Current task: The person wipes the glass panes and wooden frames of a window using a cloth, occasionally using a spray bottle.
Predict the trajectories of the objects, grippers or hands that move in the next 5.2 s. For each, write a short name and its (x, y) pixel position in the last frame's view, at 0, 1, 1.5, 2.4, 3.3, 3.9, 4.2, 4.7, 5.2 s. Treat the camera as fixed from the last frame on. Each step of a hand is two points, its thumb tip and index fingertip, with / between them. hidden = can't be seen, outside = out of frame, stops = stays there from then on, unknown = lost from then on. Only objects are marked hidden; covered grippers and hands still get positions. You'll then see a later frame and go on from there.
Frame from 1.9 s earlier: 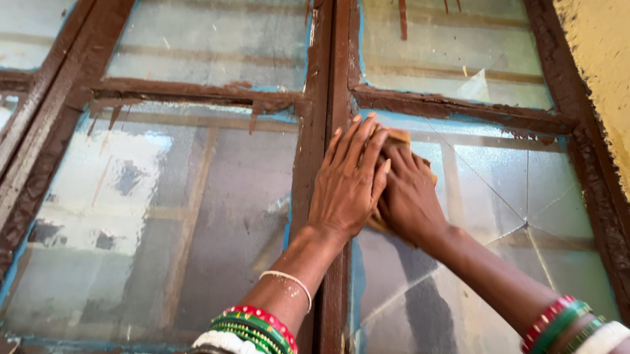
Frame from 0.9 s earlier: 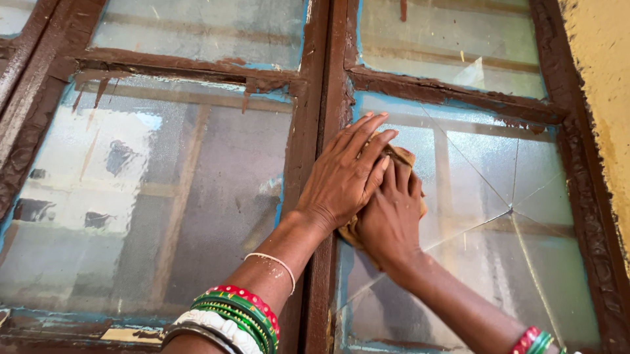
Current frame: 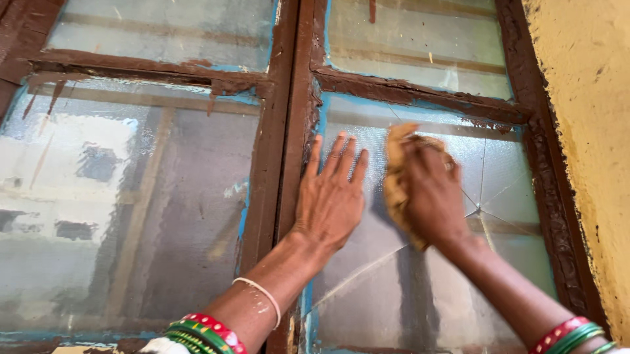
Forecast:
tan cleaning cloth: (415, 184) (488, 184) (519, 185) (437, 210) (383, 303) (464, 307) (421, 337) (446, 332) (418, 323)
left hand: (358, 185)/(362, 149) (404, 188)/(401, 153) (404, 188)/(401, 154) (368, 176)/(377, 157) (365, 251)/(366, 222) (353, 262)/(352, 230) (354, 258)/(353, 232) (351, 266)/(352, 240) (349, 275)/(350, 246)
right hand: (405, 183)/(401, 147) (491, 184)/(484, 155) (508, 180)/(506, 151) (429, 205)/(423, 176) (361, 313)/(349, 276) (457, 307)/(449, 266) (413, 340)/(399, 299) (448, 332)/(431, 288) (417, 325)/(395, 285)

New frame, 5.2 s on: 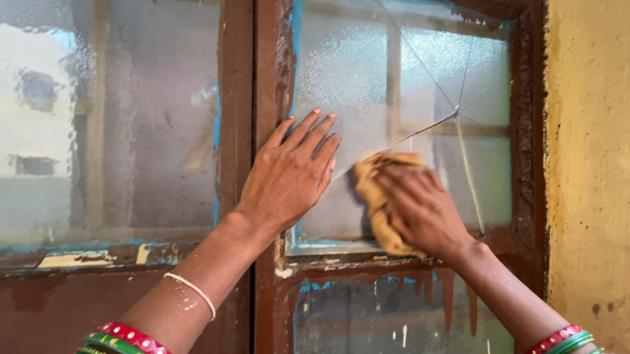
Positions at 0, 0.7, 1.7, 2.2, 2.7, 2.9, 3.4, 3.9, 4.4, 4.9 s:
tan cleaning cloth: (391, 204) (406, 212) (459, 175) (494, 194) (444, 217) (439, 217) (442, 254) (471, 289) (459, 293) (437, 301)
left hand: (334, 163)/(335, 135) (338, 193)/(338, 160) (427, 190)/(433, 158) (424, 199)/(439, 166) (380, 248)/(400, 211) (380, 262)/(401, 222) (363, 269)/(375, 227) (370, 269)/(372, 230) (369, 282)/(378, 242) (353, 298)/(371, 253)
right hand: (388, 205)/(375, 172) (403, 221)/(399, 180) (459, 179)/(450, 145) (492, 190)/(490, 159) (442, 226)/(430, 189) (438, 219)/(425, 183) (441, 253)/(442, 224) (469, 287)/(469, 258) (454, 297)/(453, 265) (439, 309)/(456, 277)

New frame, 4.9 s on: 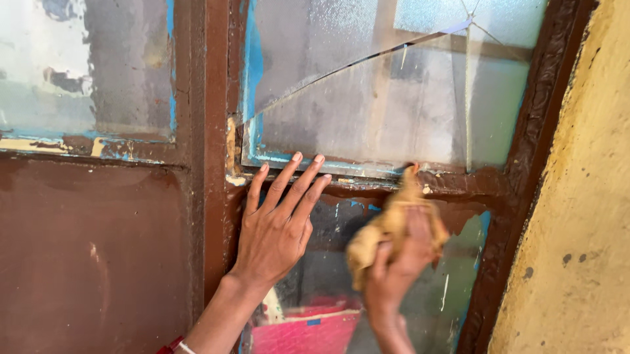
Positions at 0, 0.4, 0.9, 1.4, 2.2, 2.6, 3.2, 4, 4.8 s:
tan cleaning cloth: (396, 230) (430, 248) (378, 259) (317, 272) (307, 254) (286, 268) (297, 296) (306, 296) (323, 315)
left hand: (303, 213)/(326, 174) (300, 217)/(326, 179) (288, 283)/(309, 243) (262, 273)/(275, 242) (261, 291)/(275, 264) (276, 332)/(283, 298) (266, 312)/(276, 282) (270, 300)/(284, 278) (266, 339)/(280, 309)
right hand: (395, 238)/(423, 211) (416, 251)/(429, 217) (369, 268)/(369, 233) (313, 282)/(306, 249) (293, 269)/(290, 236) (272, 285)/(270, 255) (273, 322)/(271, 295) (300, 318)/(296, 289) (303, 353)/(318, 309)

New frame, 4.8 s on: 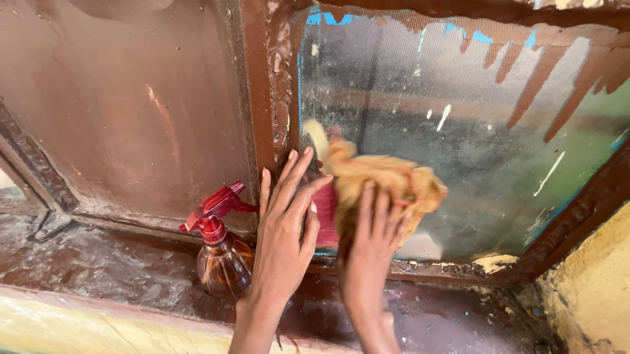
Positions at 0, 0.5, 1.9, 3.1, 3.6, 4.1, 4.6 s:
tan cleaning cloth: (381, 194) (358, 205) (385, 156) (383, 122) (371, 139) (378, 153) (364, 166)
left hand: (308, 210)/(326, 179) (345, 235)/(346, 223) (384, 208)/(380, 171) (419, 140)/(412, 92) (405, 173)/(409, 131) (415, 178)/(418, 137) (401, 179)/(391, 143)
right hand: (355, 229)/(376, 186) (368, 253)/(357, 214) (390, 206)/(403, 162) (476, 172)/(498, 137) (479, 177)/(493, 142) (483, 177)/(494, 143) (480, 178)/(490, 146)

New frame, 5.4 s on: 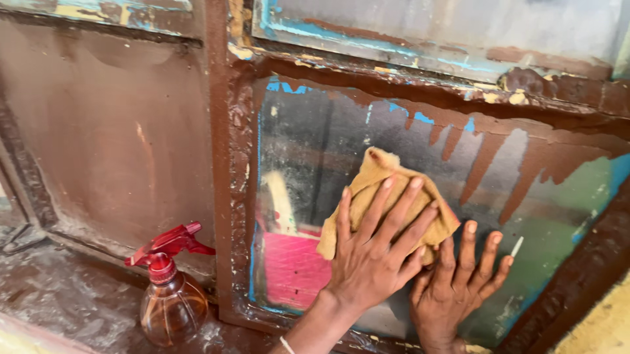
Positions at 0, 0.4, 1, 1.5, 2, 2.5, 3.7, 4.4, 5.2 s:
tan cleaning cloth: (389, 211) (360, 227) (346, 213) (331, 234) (377, 246) (398, 250) (415, 207) (390, 213) (397, 215)
left hand: (418, 247)/(430, 209) (388, 272)/(402, 230) (371, 255)/(381, 216) (358, 274)/(371, 240) (404, 293)/(427, 257) (414, 294)/(450, 263) (436, 255)/(468, 215) (411, 264)/(441, 223) (422, 265)/(452, 224)
right hand: (433, 256)/(447, 231) (433, 263)/(444, 231) (435, 266)/(441, 232) (434, 265)/(441, 233) (421, 268)/(441, 237) (470, 278)/(466, 265) (470, 278)/(515, 236) (463, 282)/(504, 240) (458, 292)/(468, 256)

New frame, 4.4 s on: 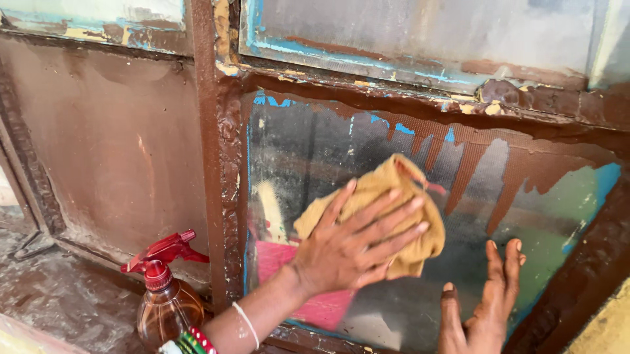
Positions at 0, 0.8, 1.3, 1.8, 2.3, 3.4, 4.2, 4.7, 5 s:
tan cleaning cloth: (376, 218) (382, 220) (387, 223) (453, 282) (448, 253) (451, 277) (465, 268) (490, 258) (485, 201)
left hand: (398, 270)/(425, 229) (407, 271)/(435, 229) (336, 231)/(364, 184) (350, 213)/(386, 184) (354, 215)/(392, 176) (356, 230)/(392, 194) (359, 236)/(391, 201) (382, 199)/(429, 154) (384, 197)/(428, 149)
right hand: (451, 289)/(491, 247) (442, 299)/(453, 262) (348, 238)/(384, 204) (423, 272)/(479, 258) (410, 260)/(446, 226) (403, 273)/(445, 248) (423, 266)/(458, 240) (444, 255)/(486, 227) (438, 207)/(467, 168)

